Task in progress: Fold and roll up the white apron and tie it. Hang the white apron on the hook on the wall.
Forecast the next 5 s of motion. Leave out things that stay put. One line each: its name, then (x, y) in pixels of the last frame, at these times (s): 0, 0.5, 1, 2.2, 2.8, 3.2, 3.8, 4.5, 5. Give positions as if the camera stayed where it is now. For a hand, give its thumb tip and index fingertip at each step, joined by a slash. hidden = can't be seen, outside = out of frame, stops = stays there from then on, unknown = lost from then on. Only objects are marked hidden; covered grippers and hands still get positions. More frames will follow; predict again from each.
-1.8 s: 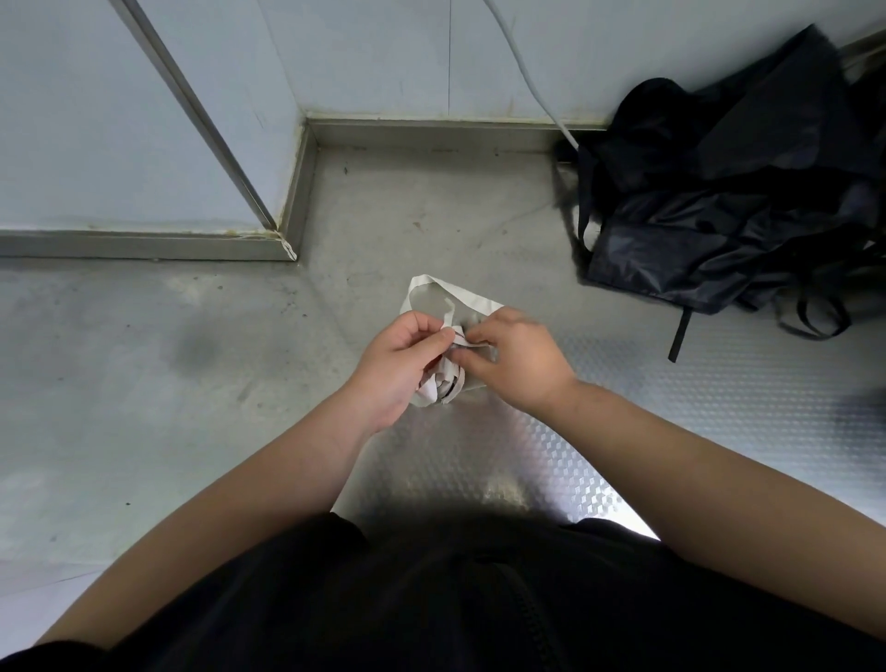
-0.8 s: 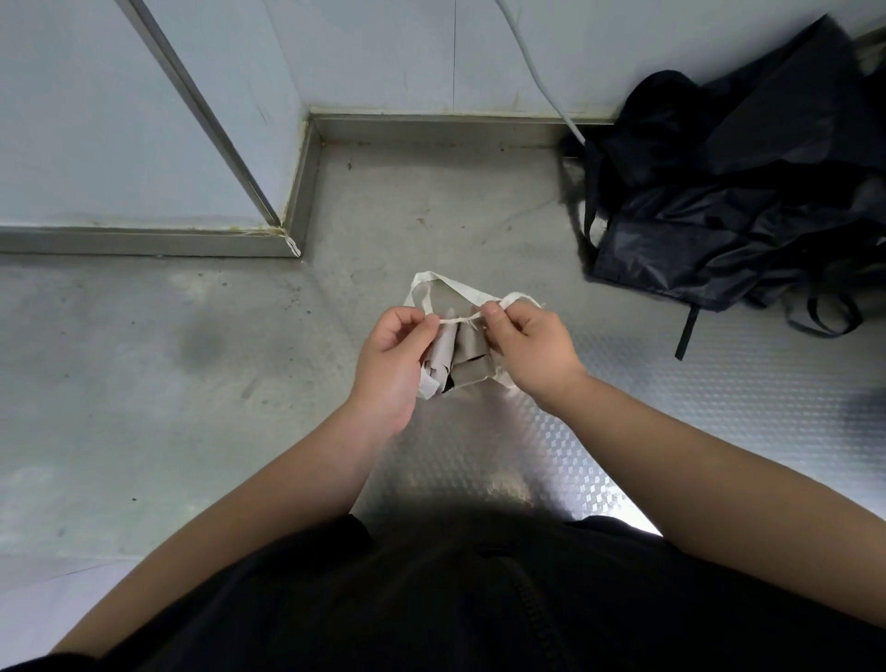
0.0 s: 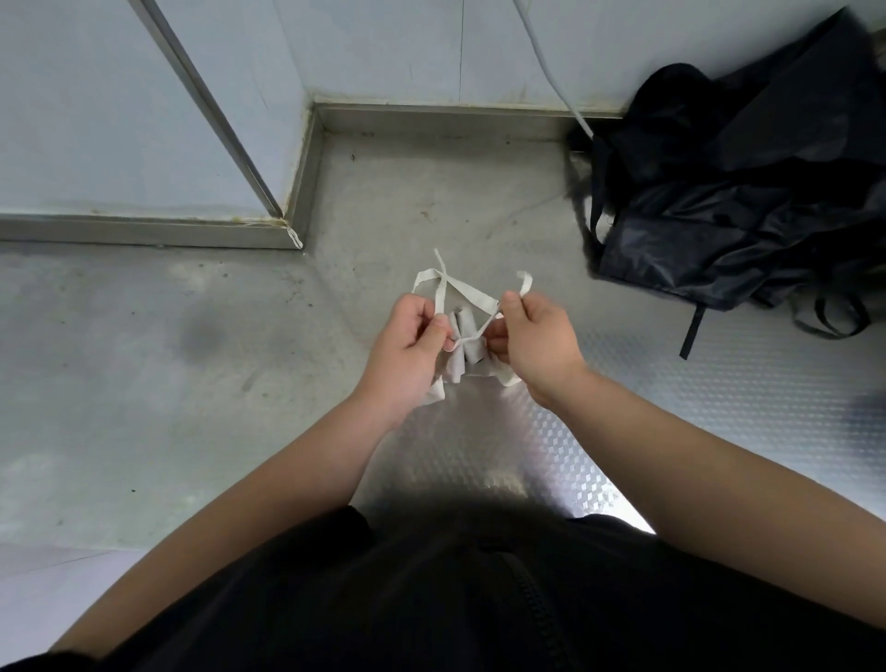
rolled white apron bundle: (462, 352) (457, 361) (460, 360) (461, 359) (455, 361) (441, 359) (359, 325) (379, 335) (402, 392)
left hand: (438, 315)/(440, 325) (454, 325)/(463, 336) (461, 332)/(468, 336) (459, 344)/(468, 336) (425, 341)/(430, 346) (438, 365)/(407, 324) (376, 309)/(312, 296) (303, 280)/(316, 280) (95, 129)/(35, 98)
right hand: (508, 288)/(496, 316) (455, 306)/(452, 321) (469, 295)/(488, 327) (473, 342)/(462, 333) (500, 332)/(478, 332) (471, 348)/(462, 354) (474, 333)/(468, 334) (531, 227)/(538, 251) (400, 59)/(441, 41)

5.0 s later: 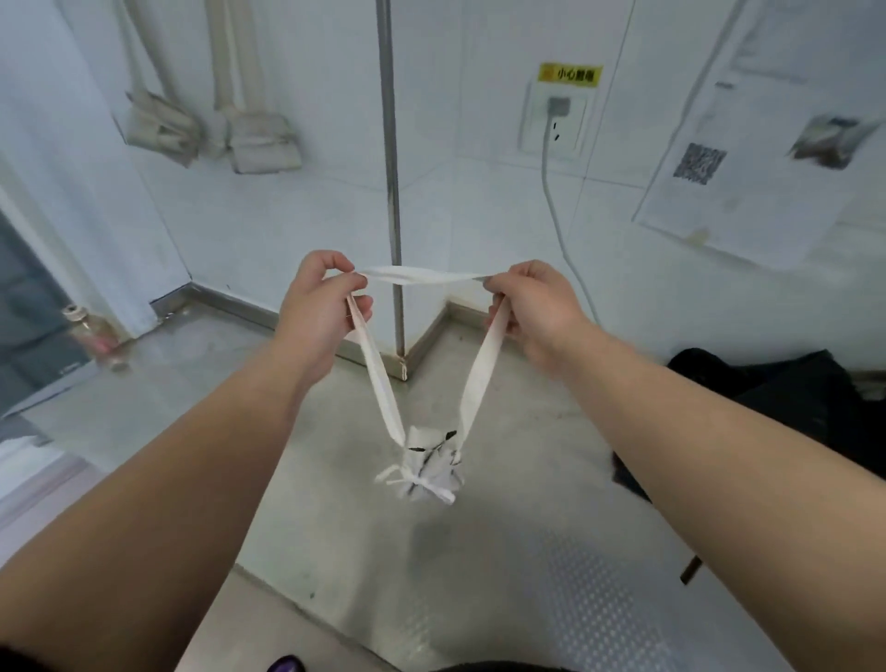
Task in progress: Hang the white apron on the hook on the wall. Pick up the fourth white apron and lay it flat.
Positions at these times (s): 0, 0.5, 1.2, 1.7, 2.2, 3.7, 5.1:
rolled white apron bundle: (428, 464) (309, 293) (211, 101) (209, 60) (160, 42) stops
left hand: (360, 284)/(354, 273) (197, 149)/(219, 141) outside outside outside outside outside
right hand: (485, 292)/(503, 291) (299, 106)/(303, 96) outside outside outside outside outside

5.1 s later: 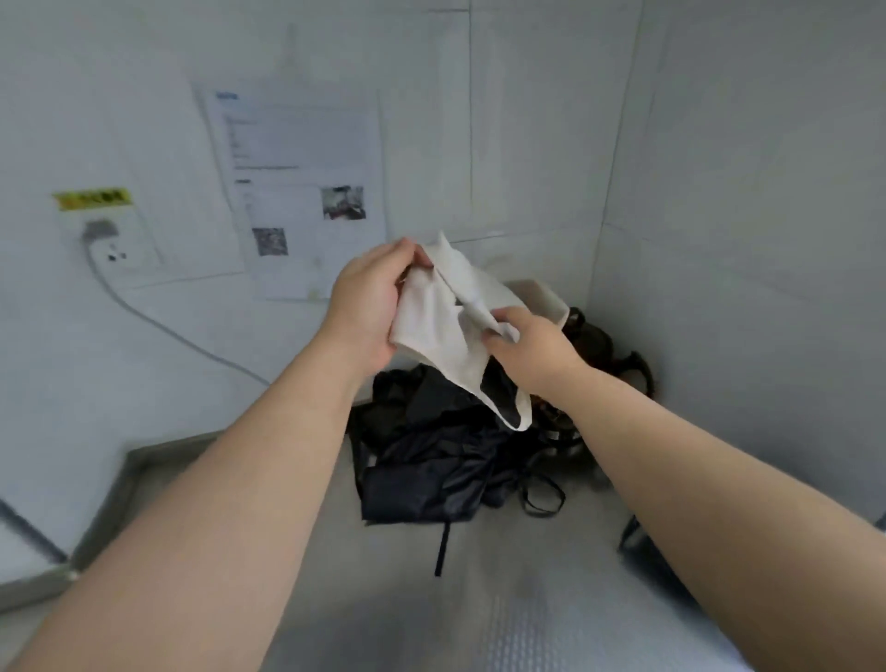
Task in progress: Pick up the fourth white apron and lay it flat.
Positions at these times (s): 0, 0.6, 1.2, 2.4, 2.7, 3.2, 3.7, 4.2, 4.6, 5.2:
white apron with utensil print: (457, 319) (370, 621) (228, 642) outside hidden hidden hidden hidden hidden hidden
left hand: (415, 247)/(423, 267) (146, 478)/outside (197, 607)/(206, 614) unknown
right hand: (481, 330)/(486, 307) (404, 379)/(448, 436) (265, 393)/(228, 434) unknown

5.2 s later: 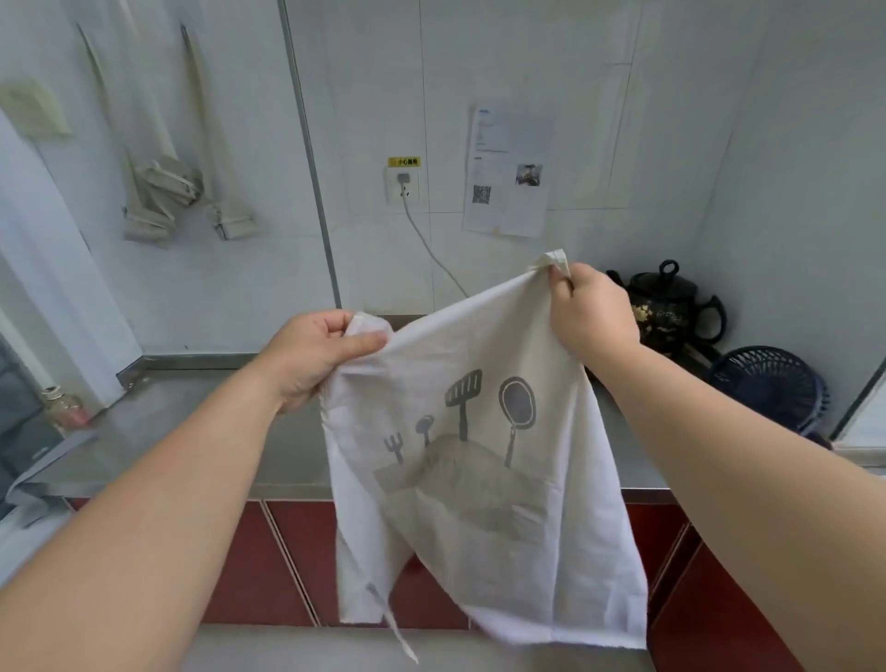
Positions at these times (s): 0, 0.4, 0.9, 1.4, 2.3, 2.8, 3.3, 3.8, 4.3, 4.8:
white apron with utensil print: (478, 464) (467, 448) (457, 413) (449, 377) (435, 406) (432, 412) (437, 404) (444, 406) (449, 410) (443, 395)
left hand: (395, 339)/(384, 341) (340, 292)/(322, 308) (338, 259)/(340, 255) (381, 265)/(384, 261) (387, 403)/(392, 391) (373, 401)/(380, 394) (375, 399)/(379, 390) (496, 417)/(495, 388) (436, 401)/(429, 399) (453, 373)/(450, 377)
right hand: (559, 264)/(558, 300) (566, 291)/(563, 304) (550, 271)/(530, 278) (501, 268)/(499, 264) (419, 387)/(431, 389) (422, 386)/(421, 370) (475, 343)/(484, 323) (522, 372)/(521, 369) (474, 390)/(481, 401) (451, 365)/(450, 368)

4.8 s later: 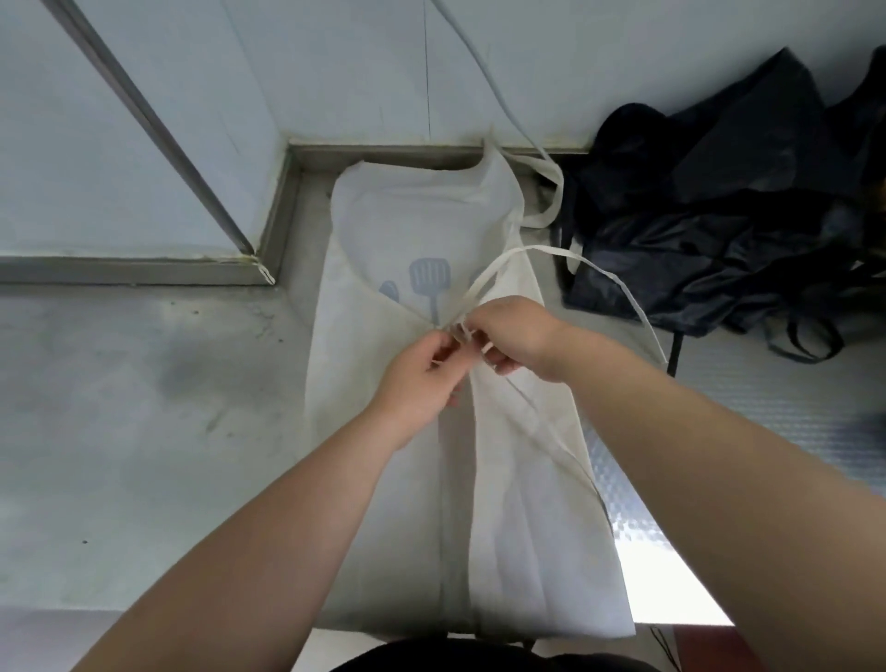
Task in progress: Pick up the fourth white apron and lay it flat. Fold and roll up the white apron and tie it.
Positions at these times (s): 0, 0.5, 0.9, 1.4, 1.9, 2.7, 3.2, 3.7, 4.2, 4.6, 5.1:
white apron with utensil print: (450, 402) (437, 393) (445, 391) (437, 382) (442, 365) (447, 375) (441, 370) (422, 392) (416, 412) (425, 414) (420, 428)
left hand: (473, 346)/(466, 351) (480, 364)/(471, 373) (378, 325)/(377, 316) (404, 370)/(407, 361) (430, 334)/(424, 288) (373, 433)/(361, 397) (394, 438)/(365, 384) (379, 563)/(382, 512) (364, 633)/(382, 598) (385, 643)/(399, 609) (384, 657)/(406, 612)
right hand: (468, 323)/(467, 337) (501, 339)/(483, 334) (472, 351)/(502, 299) (456, 315)/(455, 288) (443, 315)/(472, 278) (459, 419)/(475, 382) (452, 436)/(469, 382) (434, 532)/(455, 490) outside/(456, 576) (480, 644)/(482, 601) (442, 655)/(448, 628)

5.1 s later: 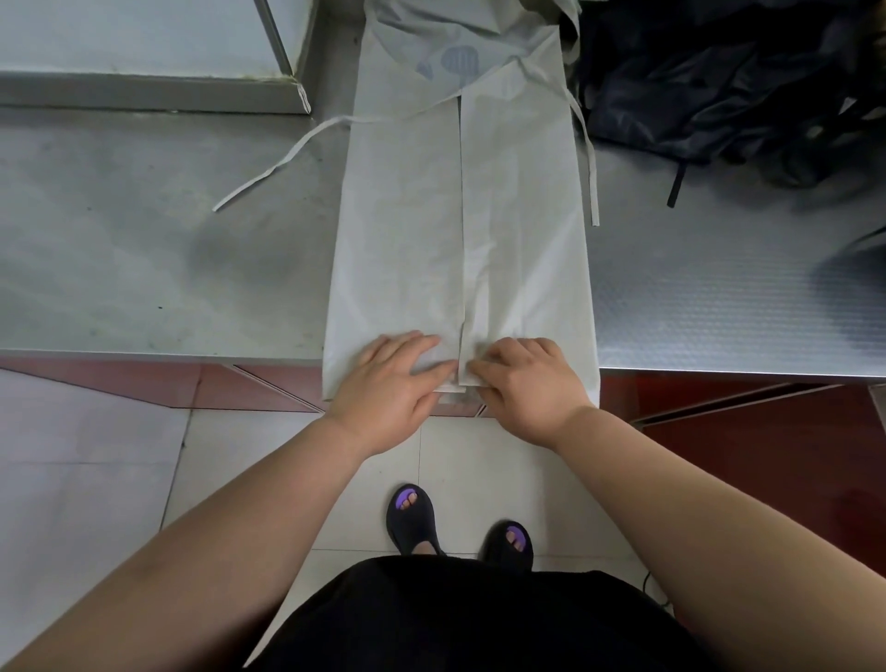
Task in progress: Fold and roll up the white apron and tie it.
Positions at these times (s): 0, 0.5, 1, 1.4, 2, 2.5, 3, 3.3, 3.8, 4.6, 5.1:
white apron with utensil print: (462, 201) (463, 210) (465, 183) (461, 174) (459, 171) (481, 173) (469, 170) (462, 166) (457, 167) (461, 164) (464, 145)
left hand: (432, 390)/(446, 372) (398, 382)/(428, 349) (417, 330)/(421, 340) (418, 309)/(415, 297) (455, 325)/(439, 305) (471, 325)/(447, 308) (360, 304)/(348, 304) (348, 286)/(336, 297) (333, 309)/(329, 318) (413, 352)/(412, 297) (352, 265)/(357, 270)
right hand: (480, 387)/(481, 385) (523, 405)/(500, 363) (508, 344)/(500, 344) (494, 310)/(507, 308) (551, 307)/(538, 304) (509, 313)/(500, 305) (467, 319)/(477, 308) (464, 317)/(478, 305) (436, 324)/(470, 296) (494, 307)/(491, 311) (548, 274)/(557, 280)

